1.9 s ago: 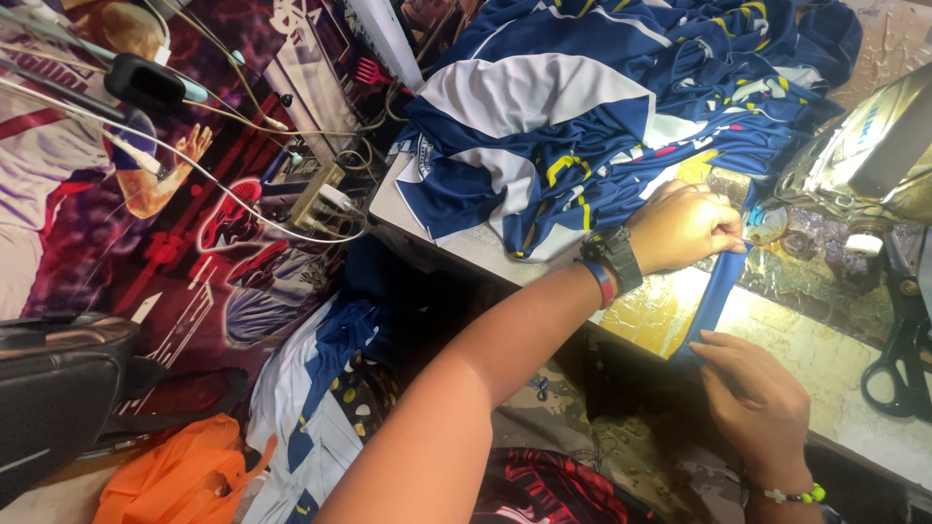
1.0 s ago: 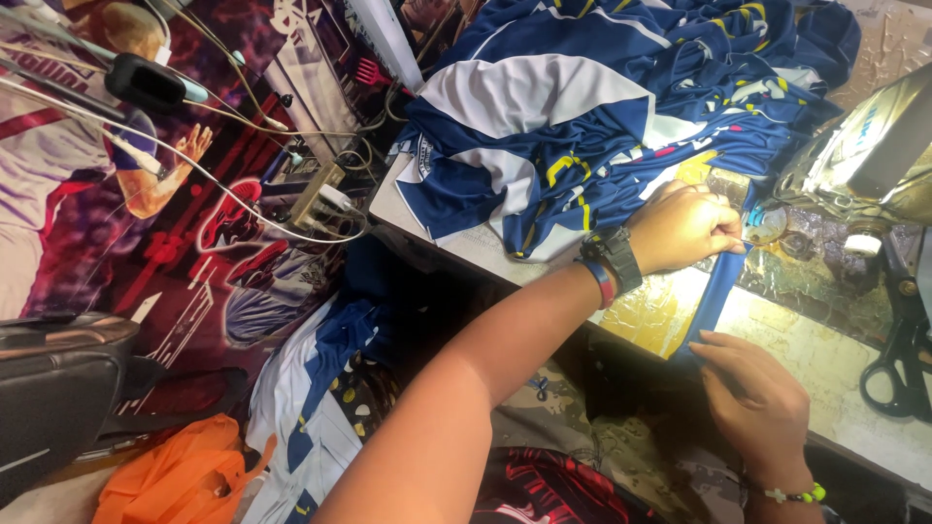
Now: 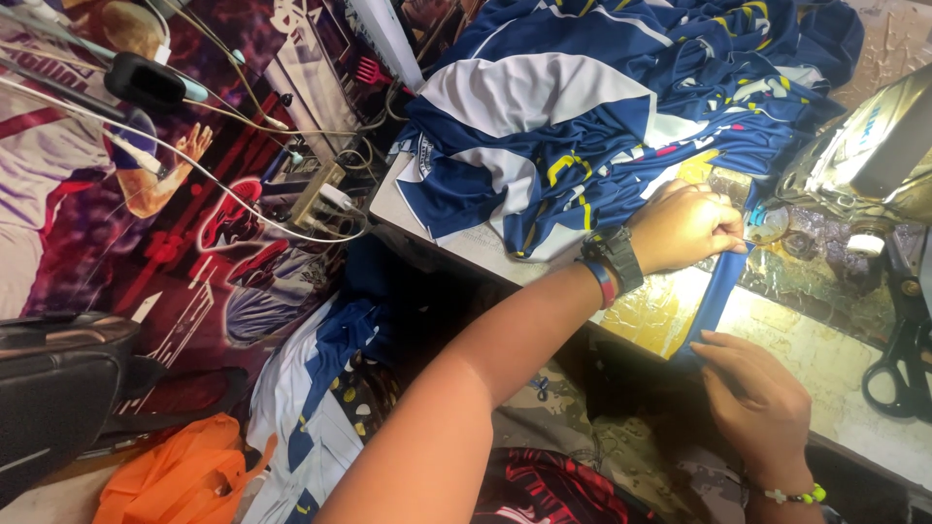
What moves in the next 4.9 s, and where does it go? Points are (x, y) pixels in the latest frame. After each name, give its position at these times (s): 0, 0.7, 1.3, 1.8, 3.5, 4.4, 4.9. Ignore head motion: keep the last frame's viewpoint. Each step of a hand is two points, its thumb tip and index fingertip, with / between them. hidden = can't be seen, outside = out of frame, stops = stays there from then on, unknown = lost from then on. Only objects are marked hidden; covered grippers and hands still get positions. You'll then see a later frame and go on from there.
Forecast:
blue and white sports jersey: (590, 138) (590, 138) (590, 138) (590, 138) (594, 147) (581, 143) (580, 164)
left hand: (746, 247)/(731, 246) (755, 247)/(740, 238) (748, 225)/(754, 217) (749, 227)/(761, 218) (761, 234)/(760, 192) (764, 239)/(762, 190) (594, 259)/(580, 205)
right hand: (703, 359)/(695, 351) (720, 353)/(711, 346) (737, 322)/(733, 312) (744, 319)/(736, 312) (927, 377)/(898, 329) unknown

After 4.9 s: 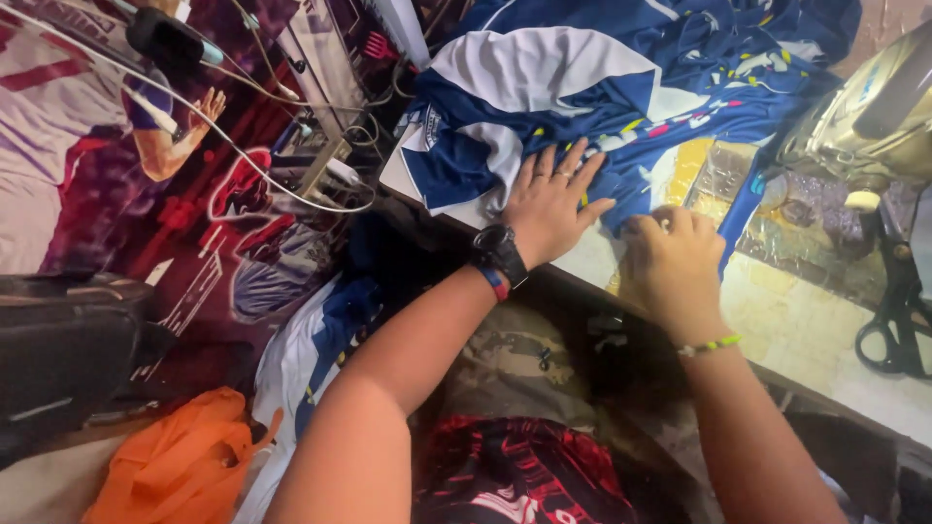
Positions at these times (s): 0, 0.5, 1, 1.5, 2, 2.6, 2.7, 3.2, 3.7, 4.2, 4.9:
blue and white sports jersey: (597, 116) (583, 134) (588, 142) (594, 152) (610, 167) (613, 162) (619, 160) (612, 148) (609, 141) stops
blue fabric binding strip: (735, 221) (735, 221) (711, 269) (722, 264) (719, 312) (726, 301) (729, 294) (748, 263) (739, 263) (742, 264) (739, 255)
left hand: (609, 208)/(596, 157) (626, 196)/(617, 158) (665, 222)/(701, 199) (690, 244)/(725, 225) (714, 328)/(702, 345) (733, 330)/(710, 340) (743, 329)/(718, 337) (734, 269)/(743, 227) (726, 251)/(743, 216) (723, 250)/(742, 214) (720, 278)/(728, 223)
right hand: (636, 247)/(646, 228) (602, 261)/(607, 238) (658, 370)/(655, 368) (647, 373)/(658, 369) (642, 447)/(678, 459) (746, 390)/(739, 390) (777, 310)/(781, 303) (770, 238)/(759, 228) (763, 240)/(751, 224) (772, 234)/(756, 224) (762, 256)/(743, 244)

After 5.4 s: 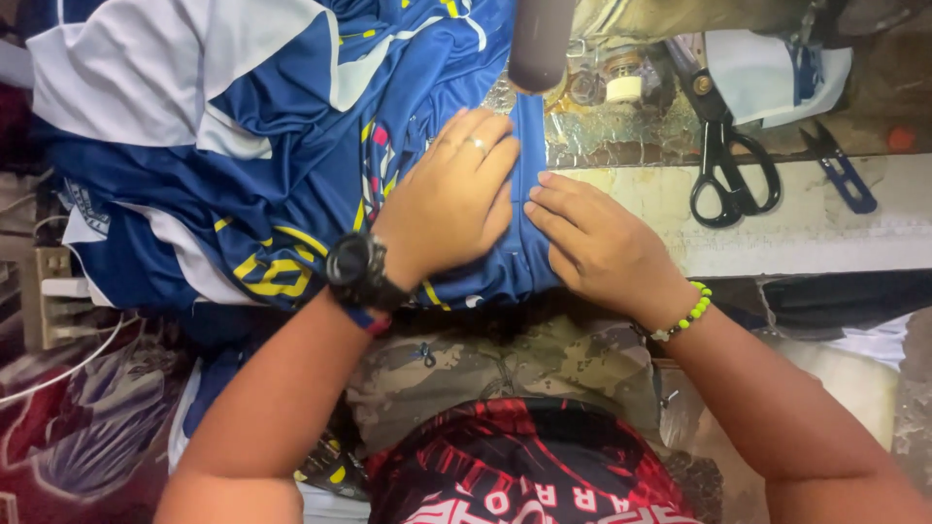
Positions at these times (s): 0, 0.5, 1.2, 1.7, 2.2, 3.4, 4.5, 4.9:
blue and white sports jersey: (291, 160) (290, 151) (283, 162) (341, 125) (303, 161) (366, 126) (340, 173) (344, 171)
blue fabric binding strip: (532, 189) (532, 171) (517, 208) (510, 206) (510, 206) (535, 219) (552, 234) (566, 238)
left hand: (514, 188)/(522, 143) (513, 167)/(517, 139) (503, 63)/(502, 55) outside (444, 158)/(454, 163) (489, 15)/outside (453, 144)/(457, 156) (513, 187)/(512, 128)
right hand: (545, 225)/(525, 206) (538, 226)/(525, 199) (527, 175)/(510, 142) (532, 337)/(496, 302) outside (560, 349)/(573, 339) (558, 338)/(542, 307) (570, 344)/(570, 331)

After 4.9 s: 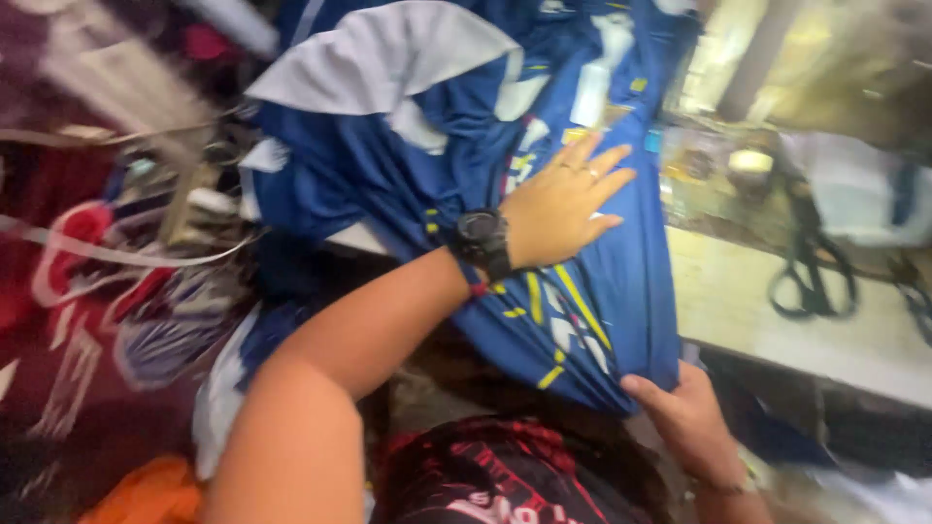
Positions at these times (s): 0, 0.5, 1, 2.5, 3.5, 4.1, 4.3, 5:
blue and white sports jersey: (481, 167) (482, 167) (469, 163) (487, 153) (468, 143) (468, 135) (470, 134) (469, 142)
blue fabric binding strip: (660, 269) (642, 277) (624, 286) (689, 203) (655, 207) (649, 206) (650, 210) (621, 223)
left hand: (621, 218)/(636, 169) (647, 242)/(624, 166) (588, 348)/(594, 337) (614, 330)/(635, 296) (636, 209)/(635, 189) (641, 146)/(643, 132) (646, 135)/(648, 121) (587, 210)/(588, 188)
right hand: (625, 376)/(624, 367) (607, 382)/(617, 386) (577, 426)/(590, 428) (691, 256)/(668, 231) (642, 288)/(628, 264) (653, 225)/(641, 204) (659, 214)/(644, 194) (597, 341)/(615, 358)

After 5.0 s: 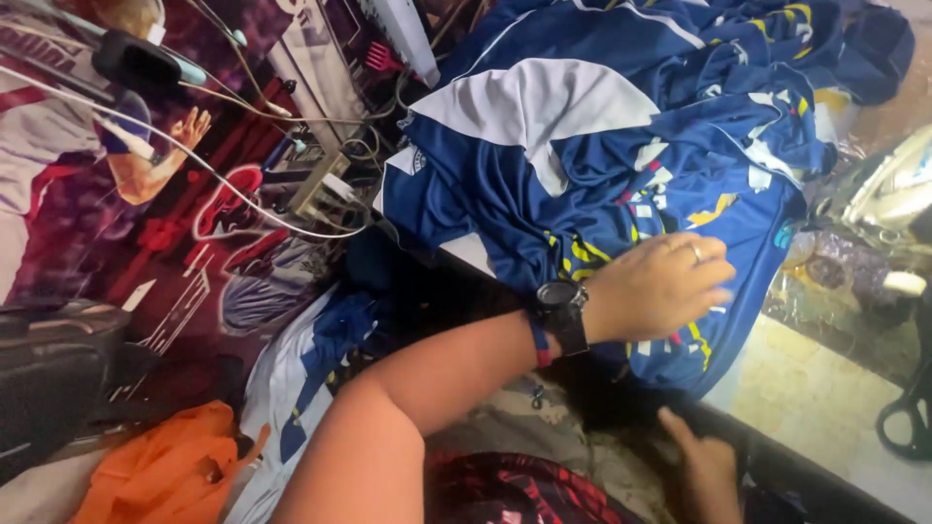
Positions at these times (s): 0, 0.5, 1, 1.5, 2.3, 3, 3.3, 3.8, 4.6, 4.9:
blue and white sports jersey: (612, 196) (591, 227) (610, 220) (626, 231) (629, 208) (614, 210) (608, 207) (608, 200) (604, 187) (610, 185)
blue fabric binding strip: (748, 309) (756, 385) (822, 420) (850, 398) (865, 310) (838, 318) (840, 302) (820, 287) (741, 302) (731, 314)
left hand: (714, 288)/(720, 267) (666, 350)/(703, 277) (714, 389)/(707, 415) (758, 402)/(741, 416) (730, 403)/(733, 383) (770, 321)/(764, 287) (754, 324)/(758, 298) (761, 276)/(760, 259) (842, 168)/(874, 140) (824, 115)/(846, 105)
right hand: (666, 417)/(681, 440) (676, 457)/(671, 444) (644, 498)/(626, 502) (784, 431)/(783, 426) (778, 368)/(754, 348) (785, 386)/(761, 364) (759, 380)/(752, 360) (767, 332)/(760, 320) (757, 317)/(747, 301) (759, 328)/(740, 302)

